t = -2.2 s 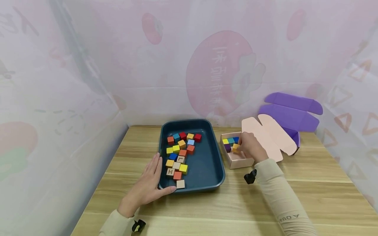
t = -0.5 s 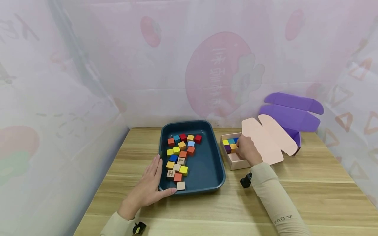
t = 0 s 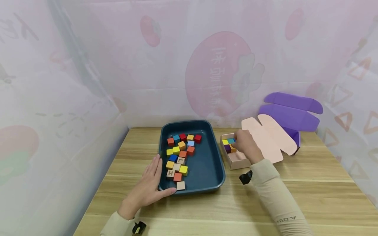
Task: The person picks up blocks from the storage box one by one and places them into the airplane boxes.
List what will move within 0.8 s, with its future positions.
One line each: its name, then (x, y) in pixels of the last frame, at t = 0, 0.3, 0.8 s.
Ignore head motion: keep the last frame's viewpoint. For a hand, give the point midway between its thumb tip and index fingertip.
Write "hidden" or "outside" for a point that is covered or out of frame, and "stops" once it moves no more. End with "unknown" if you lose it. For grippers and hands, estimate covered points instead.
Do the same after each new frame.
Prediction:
right hand: (229, 145) (218, 139) (196, 142)

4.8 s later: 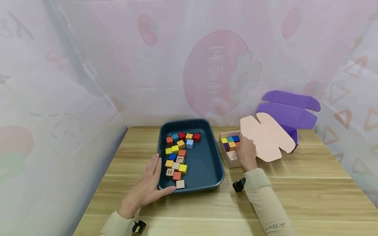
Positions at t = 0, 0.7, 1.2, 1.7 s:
right hand: (234, 142) (233, 142) (231, 143) (208, 135)

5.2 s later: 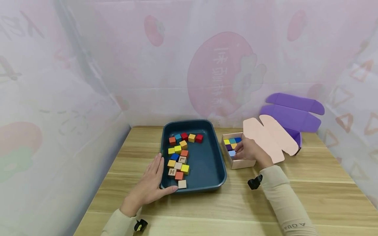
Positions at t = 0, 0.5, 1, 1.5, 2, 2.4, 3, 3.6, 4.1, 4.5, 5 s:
right hand: (229, 154) (228, 154) (228, 153) (228, 154) (228, 153) (228, 153) (228, 148) (206, 150) (187, 165) (183, 170) (181, 170)

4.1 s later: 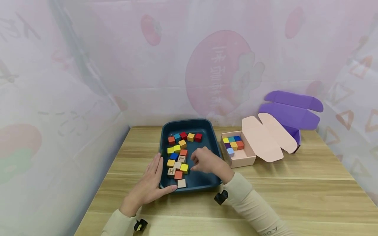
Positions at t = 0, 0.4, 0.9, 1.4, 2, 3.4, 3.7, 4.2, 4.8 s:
yellow block: (184, 168) (184, 168) (184, 168) (188, 167) (200, 161) (235, 147) (238, 147) (238, 148) (236, 150)
right hand: (186, 165) (182, 169) (181, 170) (185, 167) (197, 162) (231, 150) (234, 151) (234, 150) (232, 145)

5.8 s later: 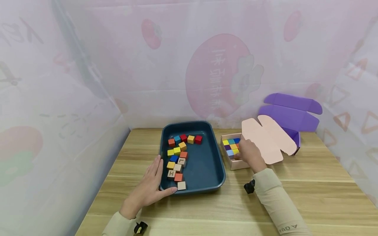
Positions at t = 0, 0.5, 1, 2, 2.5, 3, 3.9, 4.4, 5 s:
plain wooden block: (181, 186) (181, 186) (181, 186) (181, 186) (181, 185) (182, 184) (204, 165) (224, 152) (235, 152)
right hand: (232, 152) (232, 150) (215, 153) (181, 182) (179, 186) (180, 184) (202, 167) (222, 154) (232, 151)

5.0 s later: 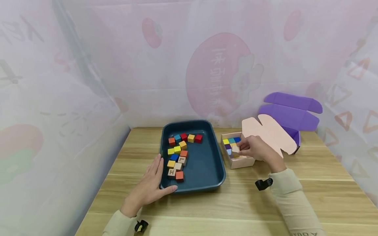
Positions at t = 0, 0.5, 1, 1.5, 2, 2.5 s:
right hand: (232, 150) (232, 155) (231, 156) (231, 156) (221, 149) (197, 159)

